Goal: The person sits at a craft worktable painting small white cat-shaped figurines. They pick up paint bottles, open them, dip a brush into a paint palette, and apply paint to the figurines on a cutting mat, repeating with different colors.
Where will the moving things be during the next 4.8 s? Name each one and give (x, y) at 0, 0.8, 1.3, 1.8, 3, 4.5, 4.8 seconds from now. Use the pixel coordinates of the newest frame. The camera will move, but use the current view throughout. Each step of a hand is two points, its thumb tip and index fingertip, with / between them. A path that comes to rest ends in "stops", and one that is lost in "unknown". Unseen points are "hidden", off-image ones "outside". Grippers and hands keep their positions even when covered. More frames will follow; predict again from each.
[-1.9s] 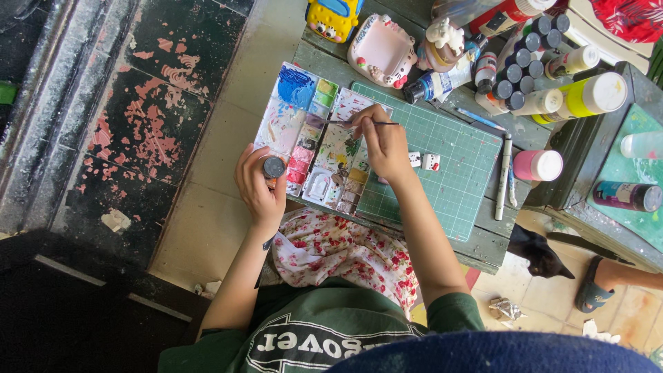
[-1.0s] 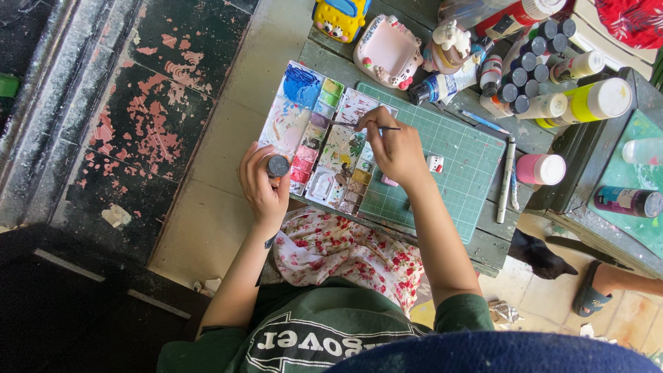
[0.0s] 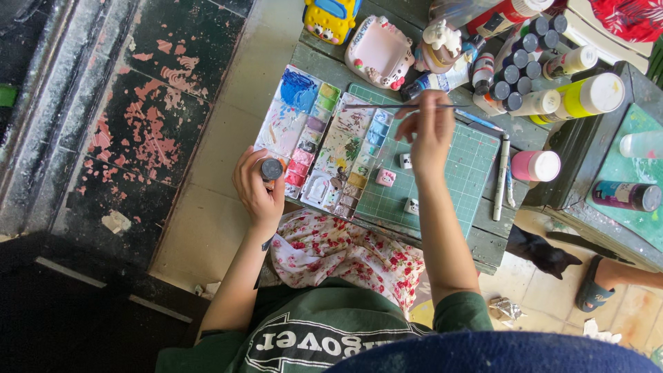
thin paintbrush: (402, 106) (379, 120) (366, 127) (376, 130) (420, 118) (352, 129) (348, 134)
right hand: (433, 97)/(421, 101) outside (379, 123)/(374, 124) (396, 126)/(389, 126) (434, 114)/(433, 111) (351, 129)/(349, 127) (348, 135)/(348, 133)

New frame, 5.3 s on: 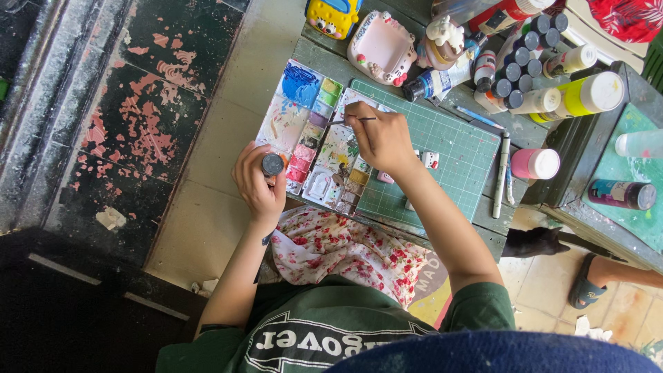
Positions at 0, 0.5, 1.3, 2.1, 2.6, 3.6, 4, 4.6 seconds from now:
right hand: (351, 117)/(350, 115) (340, 104)/(343, 103) (354, 111)/(351, 110) (355, 115)/(354, 114) (353, 114)/(350, 113) (353, 119)/(348, 118) (353, 116)/(349, 115) (350, 110)/(352, 109)

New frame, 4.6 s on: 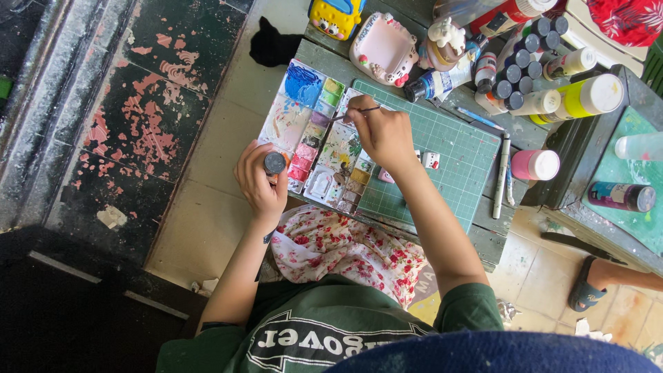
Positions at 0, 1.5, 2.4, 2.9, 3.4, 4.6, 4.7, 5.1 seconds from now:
thin paintbrush: (353, 114) (393, 115) (478, 215) (452, 207) (453, 212) (354, 152) (354, 152) (364, 146)
small paint pot with dark lid: (273, 163) (252, 171) (355, 86) (338, 53) (335, 56) (349, 60) stops
left hand: (285, 164)/(272, 149) (271, 169)/(262, 154) (356, 95)/(350, 76) (339, 65)/(333, 38) (335, 71)/(325, 52) (297, 171)/(276, 144) stops
right hand: (351, 109)/(353, 108) (414, 112)/(409, 113) (488, 223)/(487, 223) (463, 216)/(460, 213) (464, 219)/(460, 216) (360, 161)/(356, 152) (364, 162)/(359, 153) (370, 146)/(364, 142)

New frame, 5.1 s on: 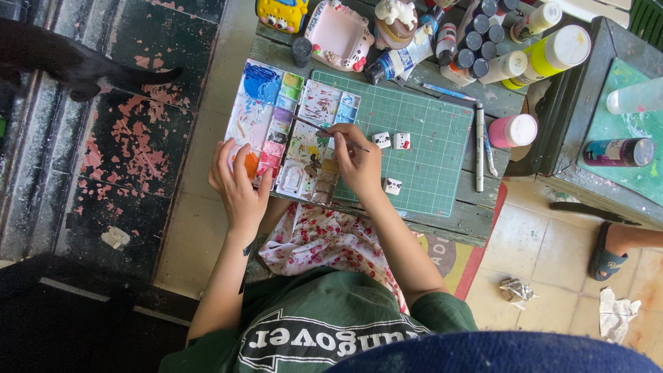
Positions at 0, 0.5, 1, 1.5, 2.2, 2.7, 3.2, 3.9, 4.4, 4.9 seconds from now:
thin paintbrush: (331, 135) (328, 140) (327, 141) (458, 159) (450, 187) stops
left hand: (271, 168)/(246, 147) (270, 167)/(247, 147) (269, 167)/(247, 147) (322, 136)/(313, 114) (473, 37)/(471, 13) (474, 18)/outside (479, 33)/(488, 19) (502, 19)/(516, 3) (485, 39)/(494, 28) outside
right hand: (338, 134)/(331, 131) (334, 142)/(330, 135) (339, 148)/(334, 141) (469, 178)/(463, 166) (456, 188)/(459, 194) (453, 187)/(456, 193) stops

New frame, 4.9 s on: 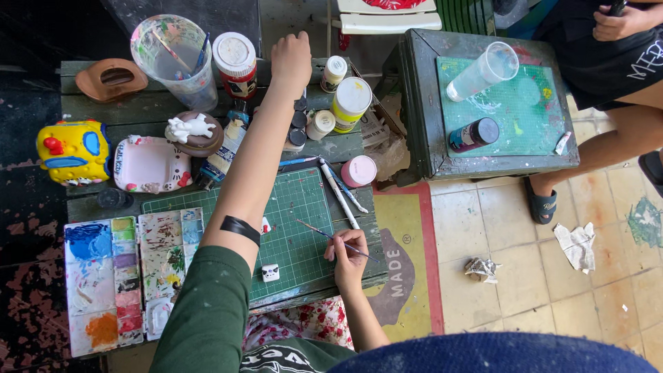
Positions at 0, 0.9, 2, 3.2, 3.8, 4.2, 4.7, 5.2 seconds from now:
thin paintbrush: (337, 240) (334, 240) (334, 241) (290, 257) (348, 276) (361, 272) (368, 257) (362, 253)
small purple paint pot: hidden hidden (278, 66) (261, 279) (313, 283) (311, 260) (321, 246) (328, 253)
black lid of the purple paint pot: hidden hidden (278, 60) hidden hidden (296, 258) (284, 244) (298, 242)
left hand: (306, 48)/(305, 37) (313, 48)/(318, 34) (279, 83)/(287, 64) (260, 300)/(252, 277) (296, 276)/(292, 295) (302, 240)/(283, 270) (298, 243)/(294, 240) (300, 257)/(298, 229)
right hand: (337, 237)/(342, 239) (337, 238)/(342, 240) (336, 238)/(341, 240) (275, 271)/(285, 273) (308, 284)/(330, 282) (313, 259)/(332, 281) (323, 246)/(345, 263) (324, 259)/(349, 258)

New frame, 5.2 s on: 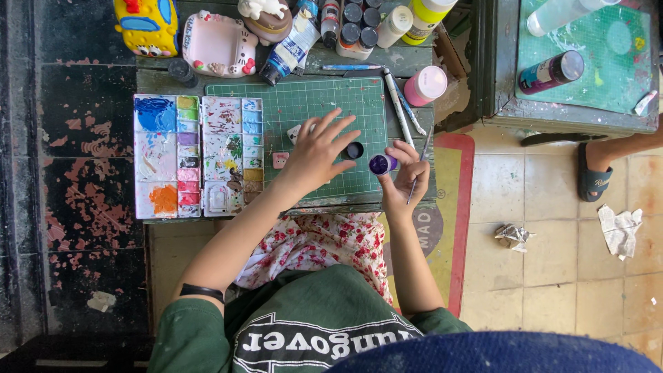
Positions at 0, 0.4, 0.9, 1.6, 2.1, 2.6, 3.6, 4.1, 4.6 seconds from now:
thin paintbrush: (418, 168) (375, 160) (400, 197) (352, 203) (361, 189) (364, 177) (234, 135) stops
small purple paint pot: (382, 165) (330, 179) (289, 175) (295, 178) (298, 179) (295, 179) (157, 193) (177, 196) (186, 198)
left hand: (351, 168)/(356, 136) (334, 187)/(326, 164) (296, 178)/(278, 162) (297, 183)/(284, 163) (299, 185)/(286, 166) (299, 184)/(285, 164) (170, 197)/(150, 187) (187, 198)/(165, 186) (195, 199)/(175, 188)
right hand: (378, 169)/(404, 173) (341, 179)/(365, 179) (415, 196)/(402, 191) (344, 192)/(340, 192) (353, 180)/(343, 181) (376, 171)/(361, 174) (230, 132)/(231, 135) stops

